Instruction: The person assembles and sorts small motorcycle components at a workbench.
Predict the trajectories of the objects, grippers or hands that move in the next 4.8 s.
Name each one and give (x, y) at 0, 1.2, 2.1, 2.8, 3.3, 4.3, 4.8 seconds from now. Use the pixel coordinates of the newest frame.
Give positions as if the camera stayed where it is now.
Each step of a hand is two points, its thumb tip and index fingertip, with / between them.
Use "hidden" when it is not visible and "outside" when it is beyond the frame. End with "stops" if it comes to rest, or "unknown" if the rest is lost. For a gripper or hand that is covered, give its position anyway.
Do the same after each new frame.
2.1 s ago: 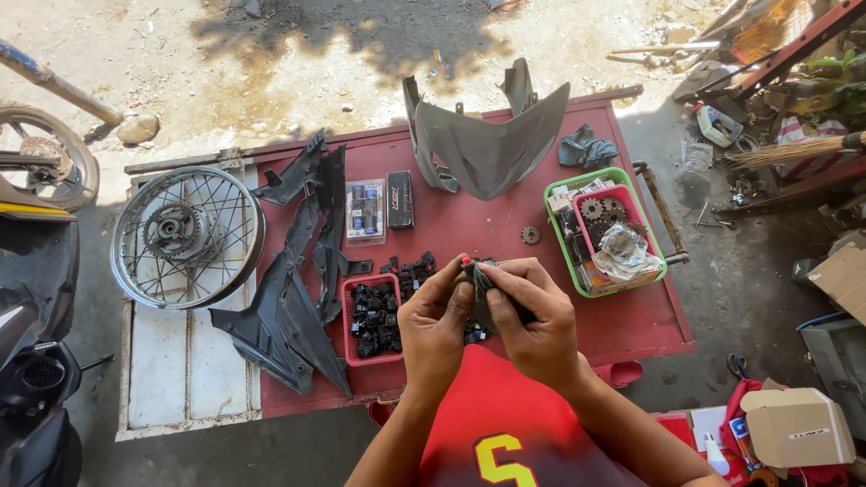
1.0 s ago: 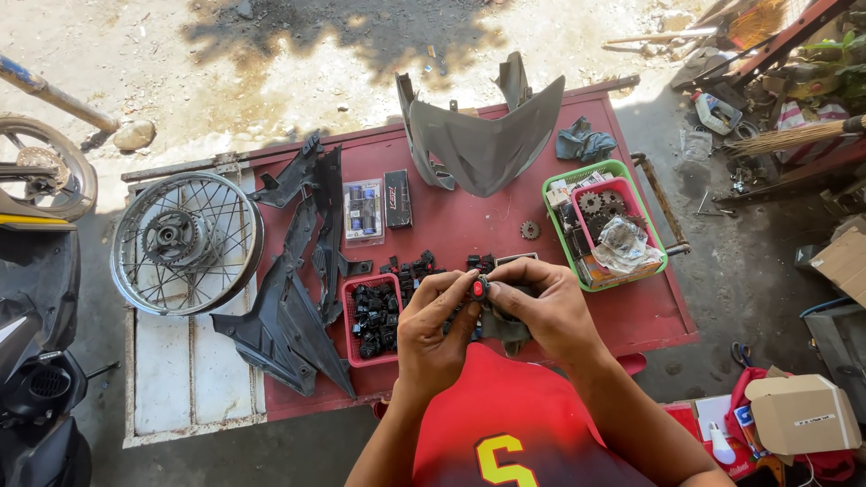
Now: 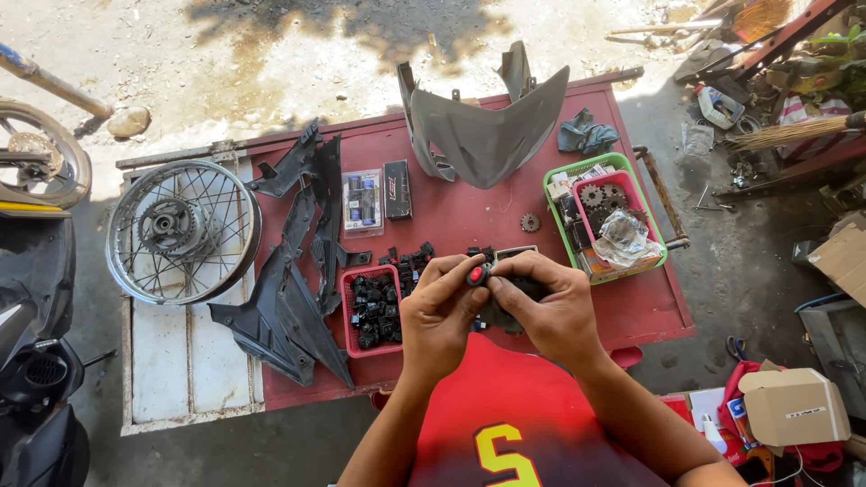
dark grey-green rag: (507, 304) (501, 293) (511, 292) (504, 306) (532, 285) (491, 307) (460, 321)
small black switch with red button: (478, 275) (462, 266) (481, 274) (481, 279) (497, 254) (473, 307) hidden
left hand: (485, 291)/(479, 258) (461, 275)/(463, 261) (488, 289)/(493, 267) (476, 292)/(480, 260) (504, 265)/(500, 244) (478, 305)/(472, 299) (444, 310)/(436, 301)
right hand: (496, 283)/(492, 273) (481, 279)/(475, 258) (497, 276)/(493, 263) (494, 284)/(491, 270) (555, 249)/(542, 264) (486, 295)/(490, 295) (457, 305)/(457, 305)

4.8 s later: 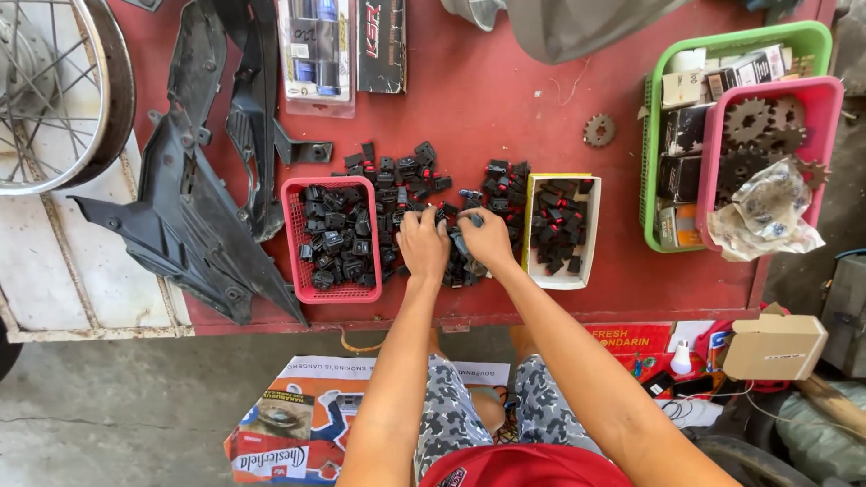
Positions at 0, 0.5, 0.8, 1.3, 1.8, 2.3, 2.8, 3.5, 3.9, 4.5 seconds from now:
dark grey-green rag: (464, 241) (512, 224) (561, 343) (630, 449) outside outside outside outside outside outside
small black switch with red button: hidden (473, 235) (519, 301) hidden hidden hidden hidden hidden hidden hidden
left hand: (443, 224)/(433, 208) (464, 238)/(464, 229) (523, 313)/(516, 300) (603, 473)/outside (613, 464)/(616, 468) outside outside outside outside outside
right hand: (462, 218)/(462, 214) (529, 215)/(526, 197) (564, 341)/(562, 297) (674, 414)/(628, 410) outside (688, 474)/(650, 475) outside outside outside outside

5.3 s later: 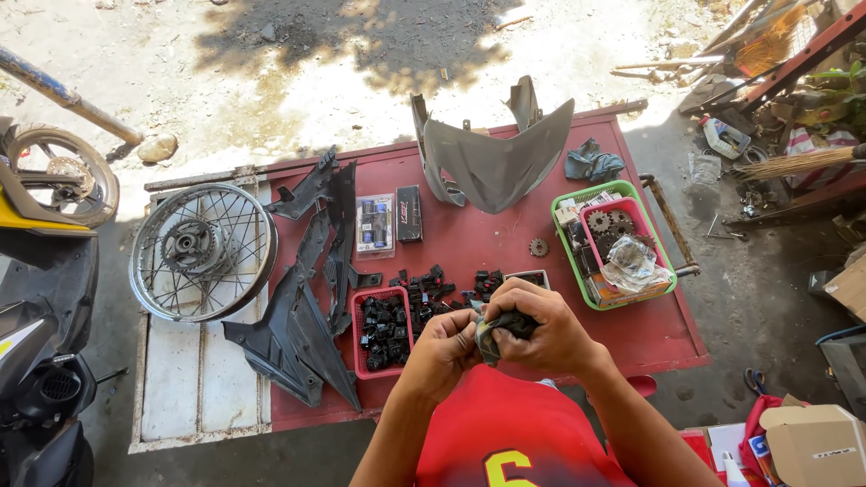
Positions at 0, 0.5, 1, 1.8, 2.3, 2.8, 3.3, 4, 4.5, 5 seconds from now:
dark grey-green rag: (501, 331) (502, 321) (501, 329) (503, 324) (505, 325) (506, 334) (501, 335) (505, 343) stops
left hand: (474, 321)/(486, 324) (468, 325)/(479, 306) (474, 322)/(479, 329) (478, 326)/(475, 322) (474, 320)/(476, 309) (476, 323)/(486, 335) (487, 325)/(492, 329) (488, 330)/(493, 329) (495, 334)/(498, 332) (489, 325)/(489, 329)
right hand: (498, 333)/(492, 316) (499, 313)/(493, 307) (498, 329)/(492, 314) (500, 325)/(493, 313) (500, 320)/(492, 309) (496, 330)/(495, 319) (498, 322)/(492, 318) (499, 328)/(487, 325) (511, 325)/(499, 326) (508, 328)/(496, 317)

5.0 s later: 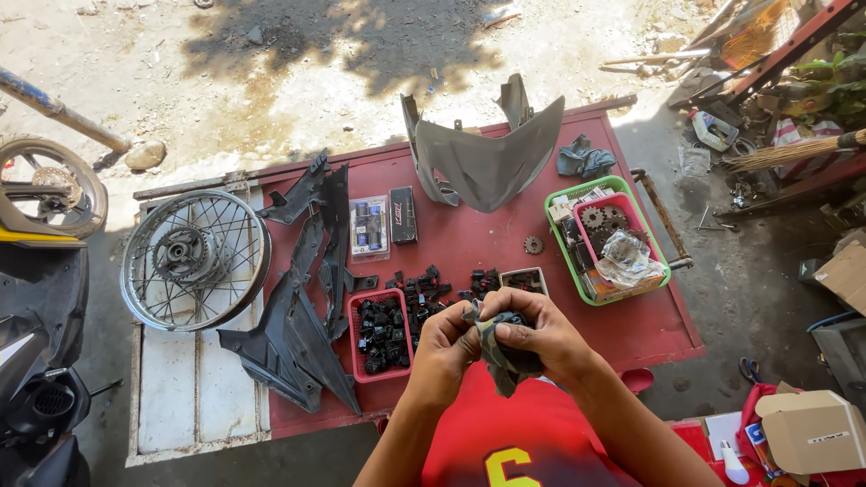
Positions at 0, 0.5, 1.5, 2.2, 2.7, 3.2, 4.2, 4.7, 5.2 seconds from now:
dark grey-green rag: (506, 348) (511, 323) (510, 318) (502, 325) (503, 313) (514, 321) (484, 334) (496, 341) (505, 330)
left hand: (485, 327)/(485, 332) (473, 305)/(480, 296) (484, 316)/(476, 297) (481, 324)/(472, 317) (491, 322)/(467, 292) (487, 324)/(466, 294) (467, 330)/(463, 304) (484, 336)/(488, 323) (488, 316)/(493, 305)
right hand: (504, 330)/(491, 319) (537, 282)/(501, 278) (496, 316)/(494, 294) (489, 326)/(485, 309) (502, 323)/(483, 306) (509, 328)/(499, 304) (506, 334)/(481, 309) (510, 346)/(491, 313) (520, 322)/(509, 309)

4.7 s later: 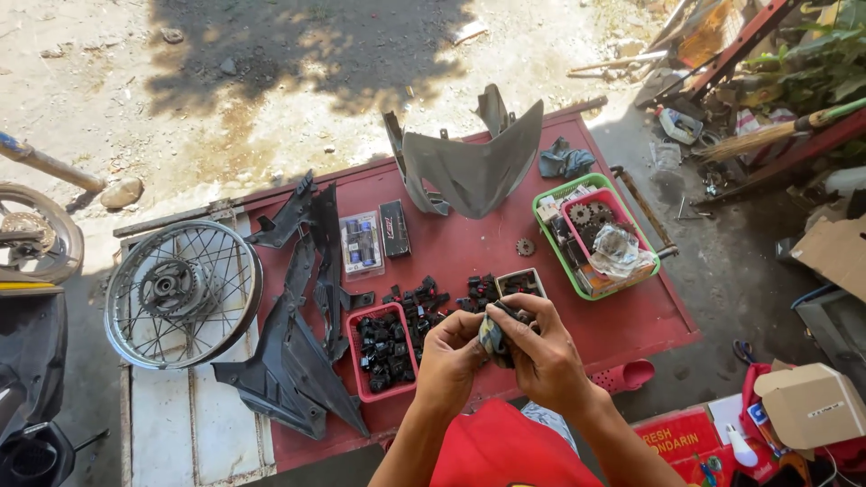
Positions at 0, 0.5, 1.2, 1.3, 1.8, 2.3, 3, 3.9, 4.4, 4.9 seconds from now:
dark grey-green rag: (499, 334) (508, 322) (508, 318) (509, 316) (509, 311) (513, 307) (511, 289) (513, 297) (517, 304) (522, 304)
left hand: (487, 332)/(489, 320) (490, 312)/(493, 301) (494, 304)/(494, 292) (497, 305)/(496, 293) (492, 302)/(496, 293) (492, 301)/(494, 300) (489, 296)/(492, 283) (489, 293)/(495, 278) (502, 304)/(506, 291) (503, 306)/(509, 297)
right hand: (513, 339)/(493, 308) (521, 314)/(510, 301) (524, 320)/(507, 292) (526, 315)/(504, 287) (511, 307)/(505, 280) (514, 302)/(510, 275) (512, 280)/(509, 260) (510, 293)/(511, 274) (515, 293)/(525, 286) (517, 294)/(531, 287)

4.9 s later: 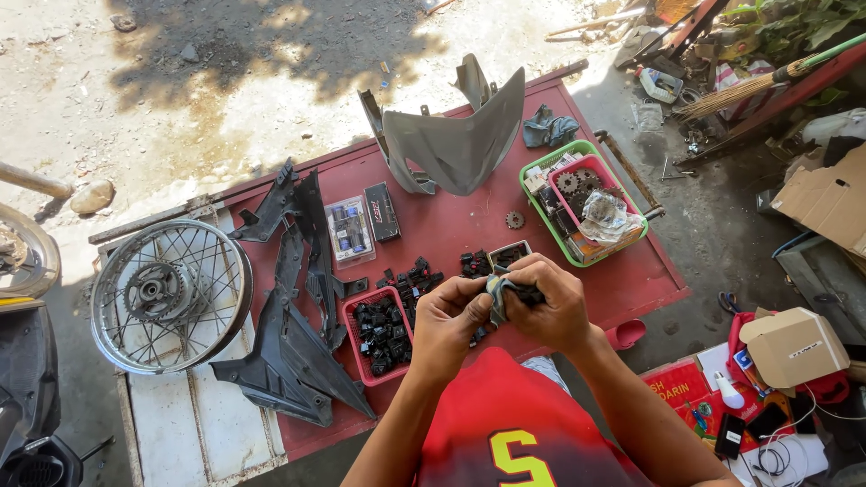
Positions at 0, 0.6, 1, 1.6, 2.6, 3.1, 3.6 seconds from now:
left hand: (487, 298)/(492, 287) (492, 294)/(486, 282) (489, 297)/(483, 279) (485, 297)/(477, 270) (491, 301)/(483, 278) (496, 304)/(484, 283) (502, 302)/(488, 283)
right hand: (501, 285)/(515, 277) (503, 274)/(495, 277) (502, 276)/(493, 274) (500, 278)/(494, 270) (489, 292)/(486, 274) (497, 287)/(494, 275) (513, 273)/(498, 276)

